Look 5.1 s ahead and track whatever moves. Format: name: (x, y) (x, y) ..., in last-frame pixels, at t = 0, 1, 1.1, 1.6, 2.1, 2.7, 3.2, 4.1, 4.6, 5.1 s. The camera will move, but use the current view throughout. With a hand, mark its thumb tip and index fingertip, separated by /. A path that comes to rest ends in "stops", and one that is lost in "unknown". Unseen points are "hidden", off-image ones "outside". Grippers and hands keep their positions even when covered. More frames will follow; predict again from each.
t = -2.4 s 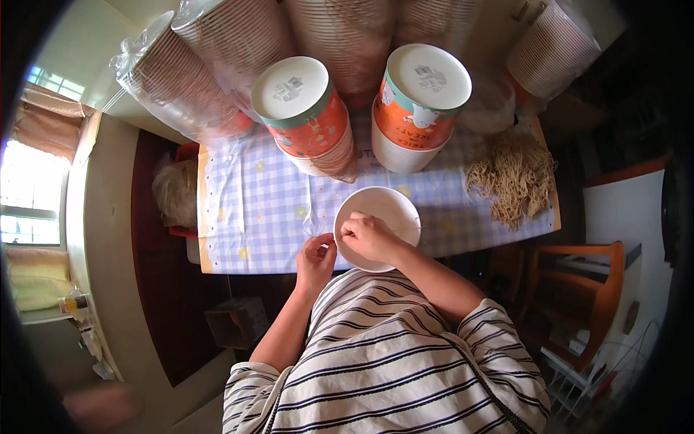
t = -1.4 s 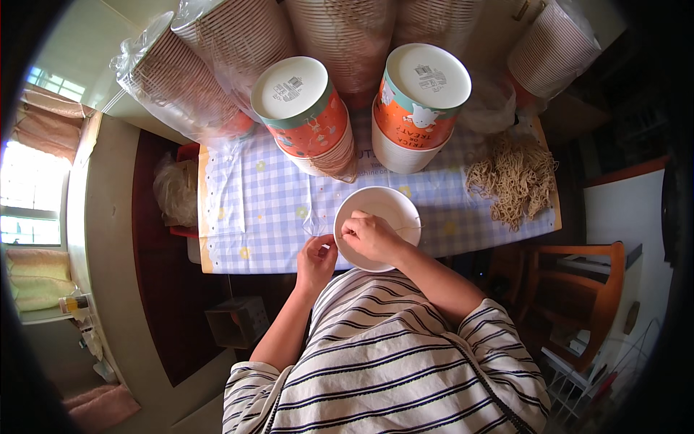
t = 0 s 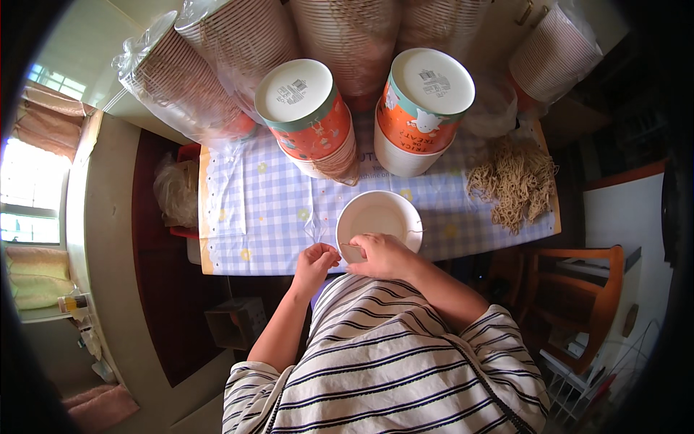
orange paper bucket: (380, 230) (391, 213) (391, 213) (391, 213) (391, 213) (391, 213) (391, 213) (392, 211) (389, 209) (388, 207)
piece of twine: (401, 235) (403, 215) (404, 216) (378, 235) (382, 252) (378, 243) (402, 209) (384, 226) (383, 219) (383, 215)
left hand: (333, 252)/(337, 253) (353, 246)/(353, 243) (353, 247)/(353, 242) (371, 249)/(373, 246) (371, 250)/(373, 245) (375, 249)/(380, 249) (369, 249)/(374, 250) (360, 262)/(362, 261) stops
right hand: (353, 266)/(356, 248) (359, 246)/(359, 241) (359, 245)/(361, 242) (381, 246)/(376, 234) (396, 247)/(392, 244) (384, 224)/(385, 219) (385, 251)/(386, 246) (374, 266)/(378, 264) (375, 256)/(366, 257) (374, 256)/(366, 255)

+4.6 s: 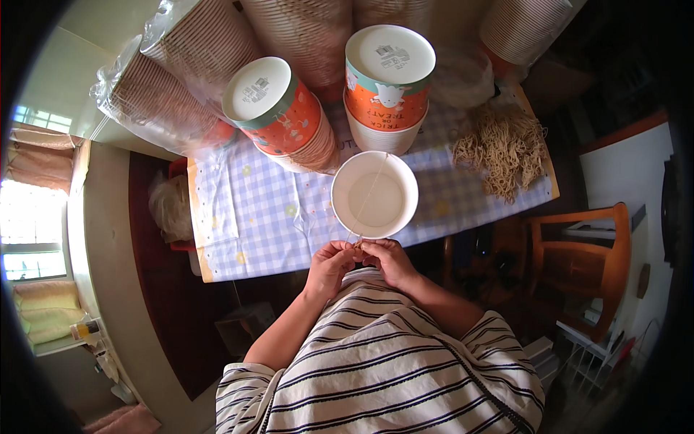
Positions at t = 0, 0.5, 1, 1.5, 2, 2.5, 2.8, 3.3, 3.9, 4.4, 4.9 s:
right hand: (365, 242)/(356, 245) (362, 242)/(355, 242) (365, 236)/(357, 238) (361, 237)/(354, 239) (363, 235)/(357, 237) (366, 234)/(362, 235) (365, 236)/(359, 238) (365, 235)/(359, 236) (365, 235)/(362, 237) (366, 233)/(361, 234) (369, 231)/(364, 229)

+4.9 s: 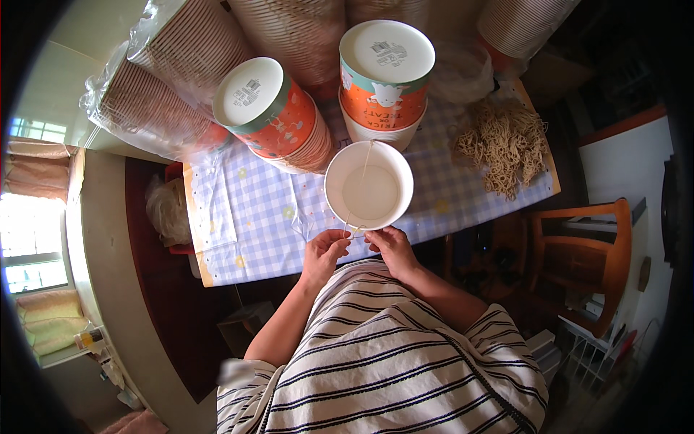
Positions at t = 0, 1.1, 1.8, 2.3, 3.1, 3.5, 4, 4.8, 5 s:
orange paper bucket: (369, 186) (367, 185) (368, 185) (368, 185) (368, 186) (354, 182) (346, 187) (343, 197) (342, 207)
piece of twine: (357, 200) (357, 200) (354, 199) (354, 199) (356, 197) (328, 220) (340, 209) (389, 211) (383, 212)
left hand: (347, 238)/(348, 236) (353, 240)/(353, 242) (345, 241)/(349, 244) (345, 242)/(349, 246) (345, 247)/(347, 251) (326, 250)/(327, 254) (346, 251)/(343, 251) (348, 243)/(357, 235) (348, 251)/(354, 242)
right hand: (368, 232)/(363, 230) (360, 239)/(358, 241) (361, 238)/(359, 238) (360, 240)/(353, 238) (358, 240)/(356, 243) (366, 228)/(362, 231) (368, 246)/(372, 228) (406, 170)/(401, 171) (391, 202)/(390, 195)

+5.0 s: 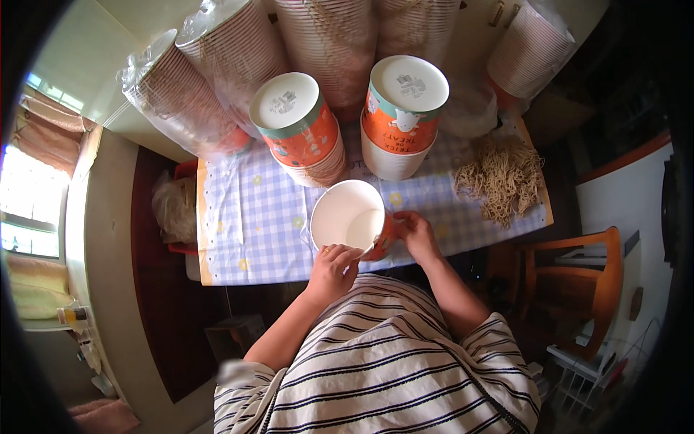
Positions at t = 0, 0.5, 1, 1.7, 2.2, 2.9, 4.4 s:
orange paper bucket: (351, 220) (341, 230) (338, 238) (337, 246) stops
piece of twine: (388, 230) (371, 251) (358, 263) (341, 257) (347, 232) stops
left hand: (354, 260)/(361, 253) (347, 270)/(354, 262) (341, 271)/(344, 261) (333, 275)/(338, 261) (331, 269)/(333, 258) (330, 270)/(321, 251) (336, 270)/(330, 250)
right hand: (396, 221)/(396, 214) (377, 256)/(381, 245) (373, 269)/(375, 266) (350, 268)/(352, 265) (355, 263)/(358, 262) (344, 271)/(346, 262) (352, 268)/(356, 265)

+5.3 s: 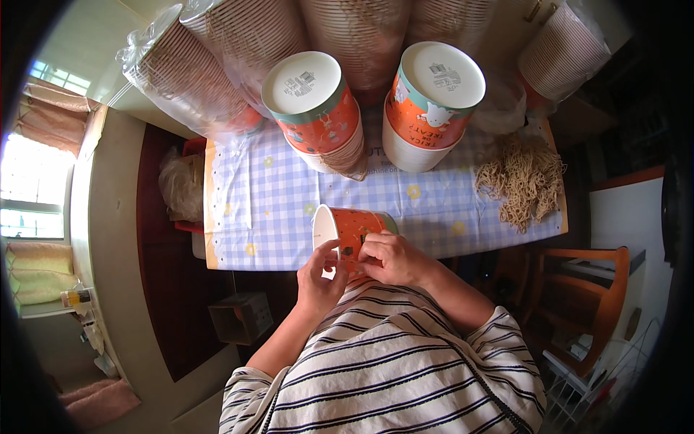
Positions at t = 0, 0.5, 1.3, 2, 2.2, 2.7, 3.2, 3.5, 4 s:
orange paper bucket: (352, 239) (353, 236) (353, 236) (352, 237) (345, 221) (337, 231) (339, 215) (348, 224) (349, 228)
piece of twine: (362, 228) (363, 226) (363, 225) (362, 235) (362, 254) (369, 203) (336, 233) (350, 243) (349, 247)
left hand: (344, 265)/(338, 242) (345, 261)/(338, 239) (345, 261)/(338, 239) (346, 260)/(338, 245) (340, 262)/(341, 254) (318, 273)/(329, 255) (334, 251)/(332, 244) (342, 261)/(339, 253) (344, 251)/(340, 249)
right hand: (361, 265)/(366, 260) (362, 264)/(365, 260) (364, 261)/(371, 259) (363, 274)/(367, 265) (369, 266)/(375, 258) (372, 236)/(377, 216) (356, 262)/(357, 254) (353, 247)/(362, 233) (354, 249)/(360, 246)

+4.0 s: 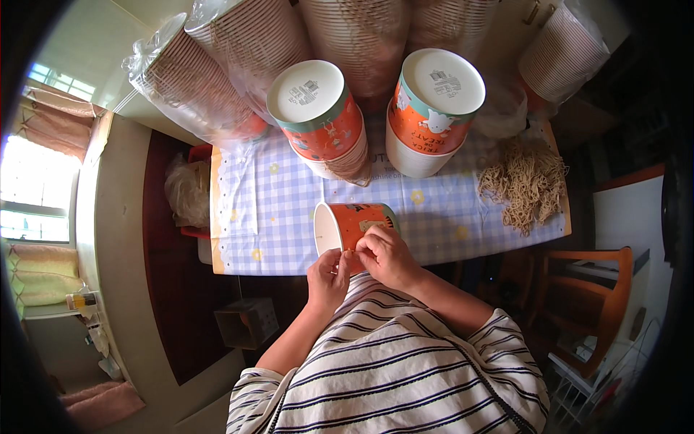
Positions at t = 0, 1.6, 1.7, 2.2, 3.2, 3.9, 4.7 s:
orange paper bucket: (354, 233) (344, 239) (342, 238) (321, 216) (284, 109) (301, 101) (306, 111)
piece of twine: (354, 252) (338, 245) (335, 247) (348, 252) hidden hidden hidden
left hand: (349, 256)/(345, 254) (326, 256)/(330, 247) (324, 261)/(328, 251) (335, 277)/(331, 270) (315, 253)/(308, 239) (338, 259)/(340, 252) (342, 259)/(344, 252)
right hand: (359, 254)/(365, 251) (374, 269)/(396, 212) (372, 266)/(391, 210) (353, 278)/(390, 194) (427, 110)/(418, 92) (350, 78)/(355, 80) (348, 89)/(352, 90)

